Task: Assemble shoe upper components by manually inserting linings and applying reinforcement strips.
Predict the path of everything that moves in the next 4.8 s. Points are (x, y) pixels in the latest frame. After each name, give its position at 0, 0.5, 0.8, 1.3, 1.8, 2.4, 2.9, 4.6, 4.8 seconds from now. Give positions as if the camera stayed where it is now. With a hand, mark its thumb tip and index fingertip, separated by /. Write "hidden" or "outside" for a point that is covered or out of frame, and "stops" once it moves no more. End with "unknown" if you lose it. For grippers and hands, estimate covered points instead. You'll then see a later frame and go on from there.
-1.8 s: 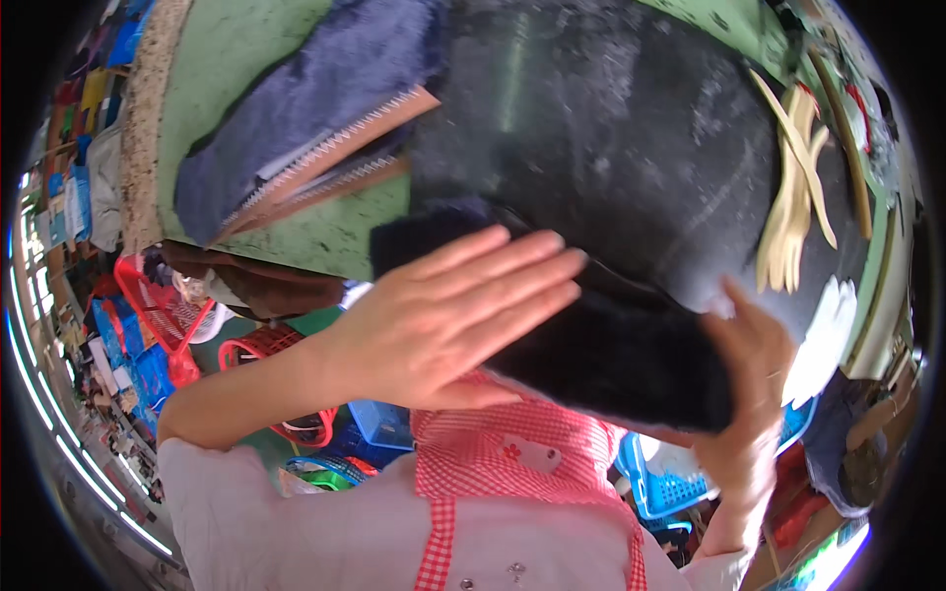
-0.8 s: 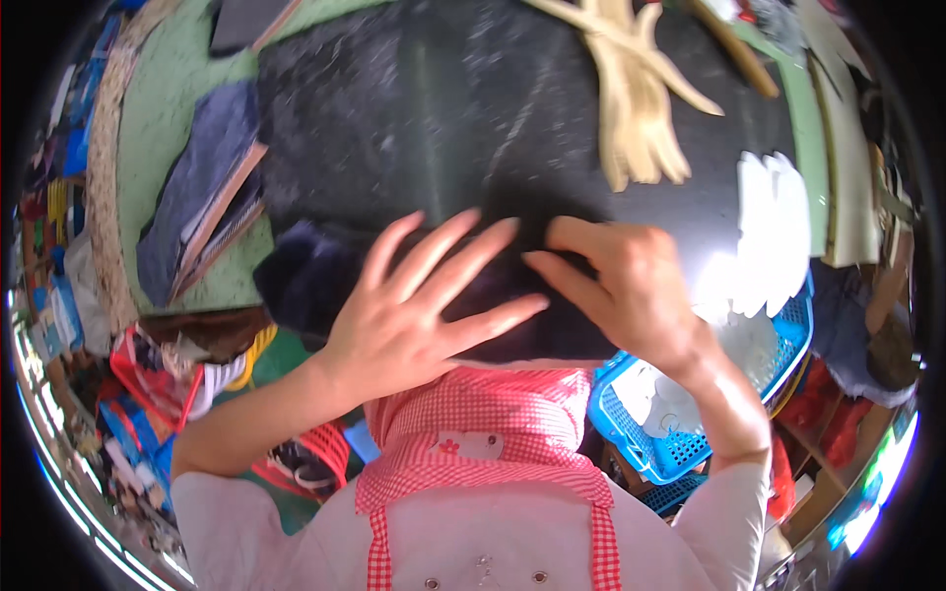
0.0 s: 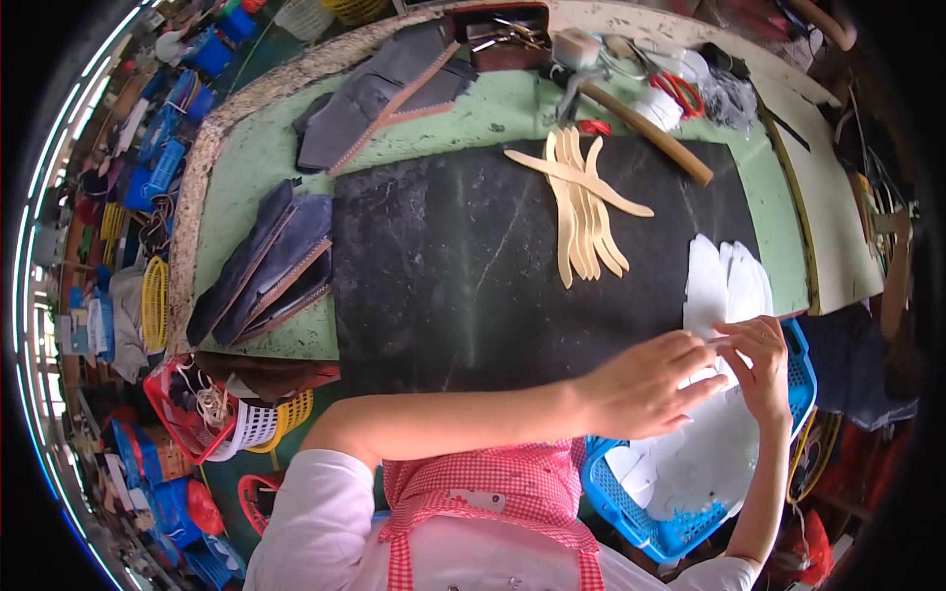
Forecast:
dark fur-lined shoe upper with brown trim: (377, 92) (377, 92) (389, 97) (399, 126) (384, 293) (412, 258) (420, 273) (441, 407) (440, 405)
white notched lining piece: (717, 318) (760, 305) (707, 326) (689, 312) (612, 298) (513, 303) (506, 277) (475, 410) (464, 403)
left hand: (676, 414)/(708, 374) (617, 210)/(637, 199) (355, 100)/(352, 85) (348, 98)/(361, 98) (421, 245)/(424, 235) (410, 300)/(404, 270) (423, 289)/(447, 268) (430, 435)/(447, 394) (431, 426)/(448, 393)
right hand: (723, 354)/(723, 336) (799, 264)/(784, 256) (749, 275)/(726, 271) (696, 295)/(685, 285) (634, 326)/(629, 274) (509, 337)/(525, 279) (496, 300)/(517, 273) (500, 414)/(473, 362) (483, 404)/(482, 386)

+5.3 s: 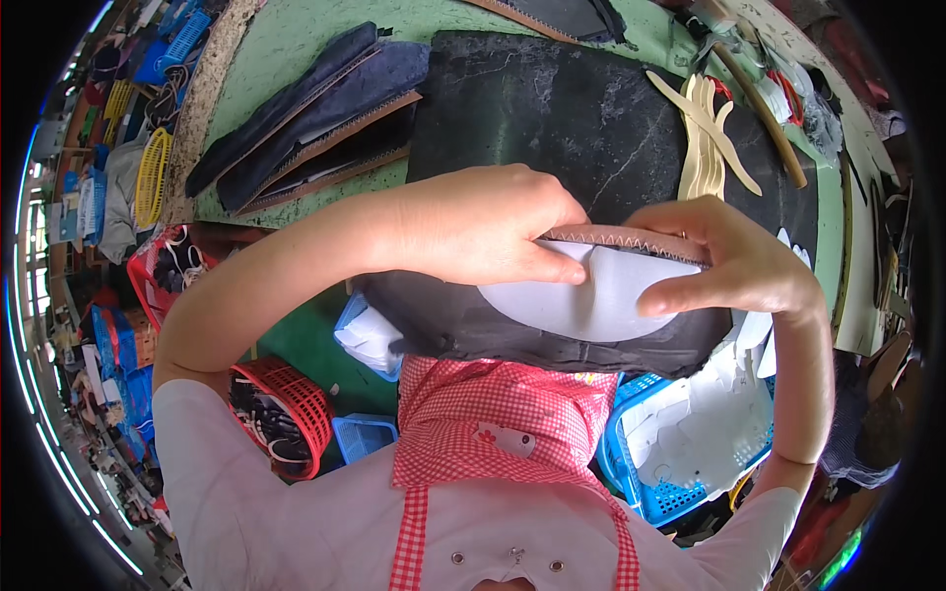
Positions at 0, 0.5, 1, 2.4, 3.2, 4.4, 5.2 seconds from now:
dark fur-lined shoe upper with brown trim: (562, 303) (524, 301) (512, 313) (563, 206) (541, 289) (525, 319) (503, 290)
white notched lining piece: (588, 295) (566, 276) (542, 302) (562, 201) (545, 286) (556, 314) (528, 262)
left hand: (572, 275)/(567, 251) (561, 261)/(549, 236) (557, 290)/(520, 279) (530, 237)/(540, 200) (560, 190)/(563, 203) (544, 307)/(549, 283) (519, 240)/(519, 224)
right hand: (631, 309)/(615, 267) (594, 258)/(595, 227) (578, 289)/(565, 260) (576, 213)/(631, 140) (573, 240)/(585, 206) (614, 265)/(623, 229) (615, 232)/(616, 204)

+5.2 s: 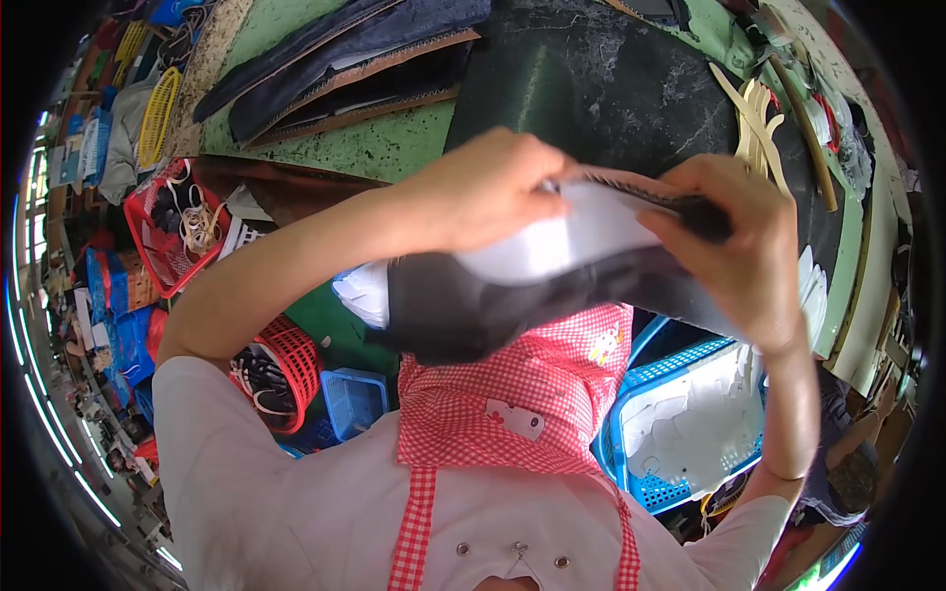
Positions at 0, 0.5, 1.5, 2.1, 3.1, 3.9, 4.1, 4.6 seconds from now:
dark fur-lined shoe upper with brown trim: (547, 259) (683, 290) (656, 213) (606, 177) (673, 219) (713, 254) (688, 264) (604, 181)
white notched lining piece: (562, 233) (620, 295) (633, 306) stops
wavy beige reinforcement strip: (755, 126) (755, 126) (707, 274) (620, 226) (638, 237) (619, 216) (613, 210) (597, 193)
left hand: (568, 208)/(566, 192) (583, 395)/(641, 368) (562, 294)/(600, 267) (564, 292)/(593, 275) (625, 339)/(651, 278) (625, 226)/(621, 183) (645, 214)/(616, 182) (553, 270)/(559, 256)
right hand: (672, 218)/(680, 190) (649, 252)/(634, 208) (705, 271)/(704, 259) (605, 218)/(614, 200) (725, 254)/(731, 242) (729, 233)/(704, 221) (724, 227)/(699, 210) (678, 238)/(688, 202)

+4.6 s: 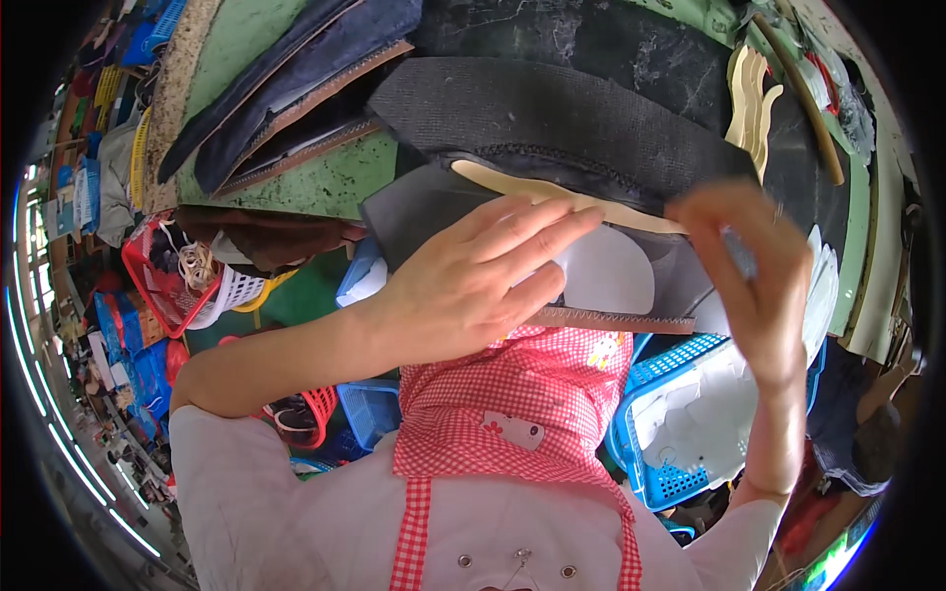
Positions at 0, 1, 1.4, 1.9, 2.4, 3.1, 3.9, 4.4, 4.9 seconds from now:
dark fur-lined shoe upper with brown trim: (554, 207) (508, 313) (552, 307) (544, 264) (533, 275) (273, 80) stops
white notched lining piece: hidden hidden hidden hidden hidden (812, 314) (802, 319) (863, 336) (745, 279)
wavy beige reinforcement strip: (569, 201) hidden hidden (662, 240) hidden hidden hidden hidden hidden
left hand: (531, 288)/(537, 273) (453, 181)/(477, 162) (500, 262)/(536, 206) (640, 250)/(663, 203) (566, 332)/(635, 294) (308, 103)/(329, 28) (744, 349)/(781, 332) (752, 348)/(780, 322) outside
right hand: (668, 244)/(678, 200) (570, 311)/(544, 238) (565, 321)/(525, 261) (695, 273)/(717, 213) (717, 292)/(699, 271) (768, 369)/(805, 325) (789, 339)/(783, 322) (892, 368)/(893, 350) (780, 267)/(772, 242)

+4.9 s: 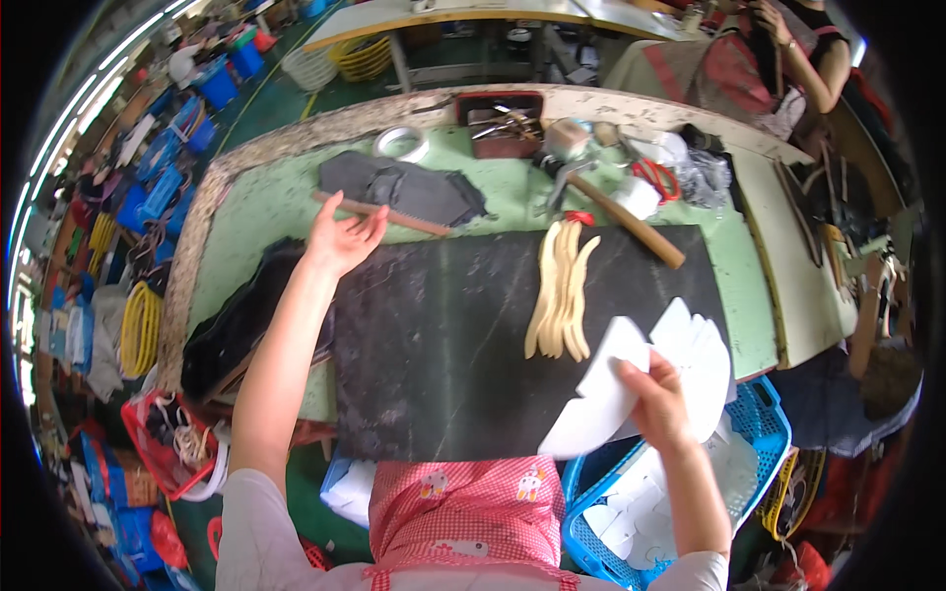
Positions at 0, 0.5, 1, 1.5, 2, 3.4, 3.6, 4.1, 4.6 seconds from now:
dark fur-lined shoe upper with brown trim: (402, 192) (356, 180) (452, 312) (468, 376) (463, 443) (461, 412) (452, 413) (418, 417) (383, 400)
white notched lining piece: (599, 392) (625, 372) (489, 334) (484, 389) (474, 466) (483, 403) (481, 403) (446, 390) (400, 411)
left hand: (341, 190)/(369, 208) (309, 206)/(324, 183) (406, 323)/(431, 277) (423, 423)/(444, 362) (410, 480)/(456, 426) (454, 393)/(448, 371) (455, 391)/(451, 373) (414, 399)/(409, 382) (423, 484)/(439, 474)
right hand: (621, 367)/(613, 352) (641, 375)/(633, 358) (483, 375)/(495, 336) (525, 385)/(557, 309) (560, 452)/(574, 398) (490, 411)/(488, 388) (485, 399)/(484, 371) (474, 363)/(473, 319) (400, 383)/(395, 341)

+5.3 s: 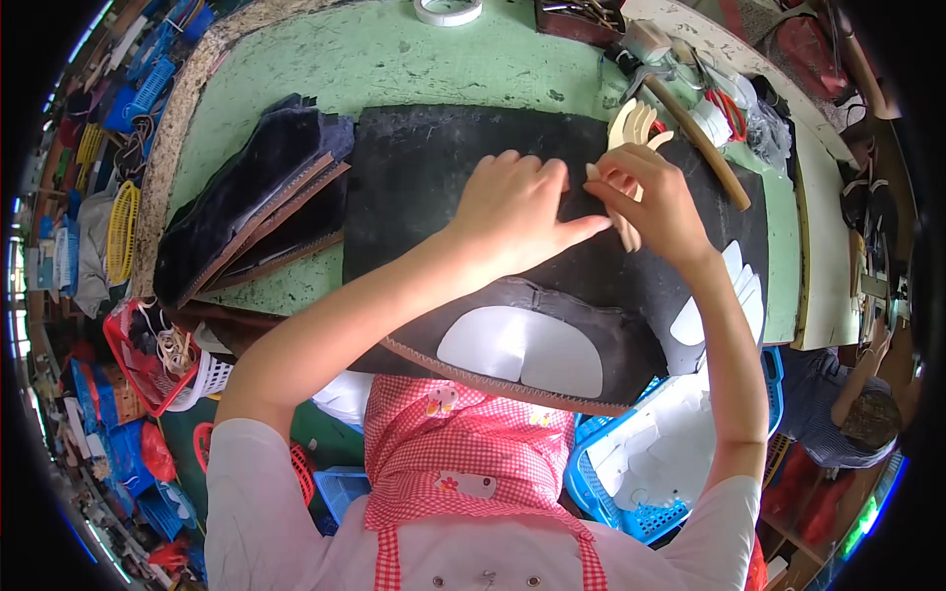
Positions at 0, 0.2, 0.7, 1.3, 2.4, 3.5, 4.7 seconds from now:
dark fur-lined shoe upper with brown trim: (520, 343) (520, 343) (520, 343) (511, 340) (515, 338) (526, 356) (512, 300)
wavy beige reinforcement strip: (621, 199) (632, 183) (764, 202) (502, 304) (532, 307) hidden (525, 302)
bunch of wavy beige strips: (628, 160) (624, 185) (577, 156) (557, 153) stops
left hand: (579, 213)/(556, 194) (598, 206)/(580, 201) (524, 159)/(508, 154) (444, 349)/(475, 326) (430, 350)/(480, 307) (523, 355)/(529, 324) (513, 390)/(515, 361)
right hand: (596, 195)/(600, 178) (649, 157)/(644, 160) (823, 170)/(815, 174) (502, 304)/(505, 295) (580, 325)/(584, 308) (601, 360)/(611, 329) (571, 245)/(577, 204)

